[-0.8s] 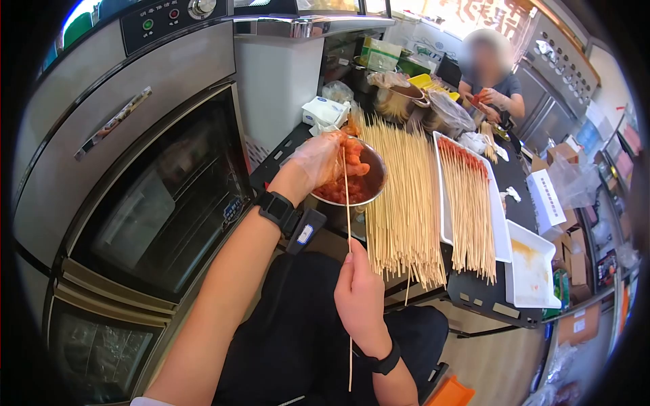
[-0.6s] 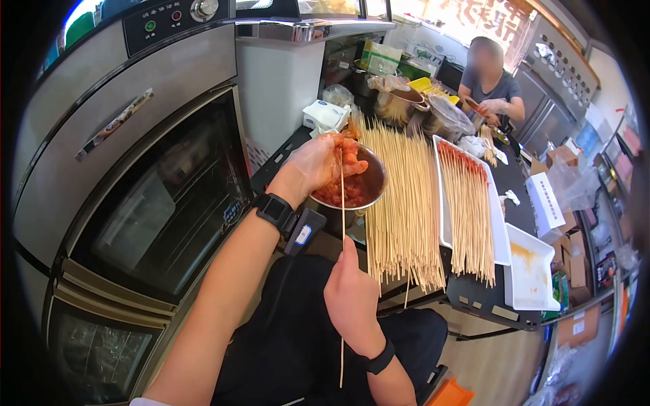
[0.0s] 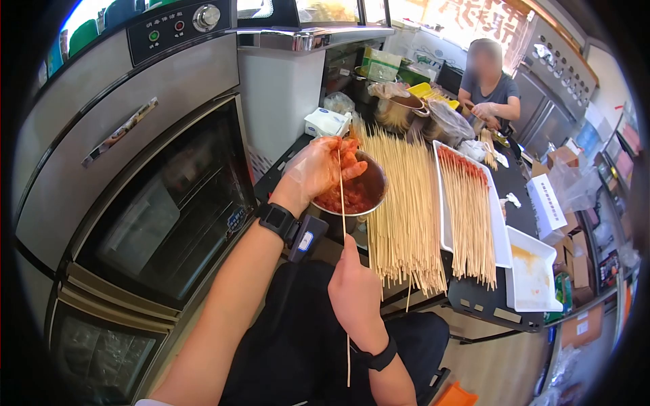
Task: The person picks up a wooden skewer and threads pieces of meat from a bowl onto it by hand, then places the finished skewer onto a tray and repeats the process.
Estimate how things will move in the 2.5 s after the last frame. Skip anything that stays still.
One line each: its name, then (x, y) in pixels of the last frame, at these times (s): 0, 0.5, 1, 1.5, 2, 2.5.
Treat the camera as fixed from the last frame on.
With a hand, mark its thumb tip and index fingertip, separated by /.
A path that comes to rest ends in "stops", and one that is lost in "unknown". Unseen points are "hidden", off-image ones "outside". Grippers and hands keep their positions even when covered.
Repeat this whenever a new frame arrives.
wooden skewer: (345, 259) (344, 262) (345, 256) (347, 251) (346, 235) (493, 218)
piece of red marinated meat: (338, 146) (339, 151) (344, 152) (348, 155) (343, 155) (493, 180)
left hand: (339, 139)/(352, 143) (339, 143)/(340, 147) (343, 143)/(348, 152) (349, 147)/(360, 160) (337, 138)/(346, 153) (342, 204)/(339, 195)
right hand: (341, 263)/(351, 235) (340, 262)/(350, 239) (341, 250)/(350, 228) (346, 240)/(352, 238) (351, 317)/(352, 305) (487, 245)/(488, 242)

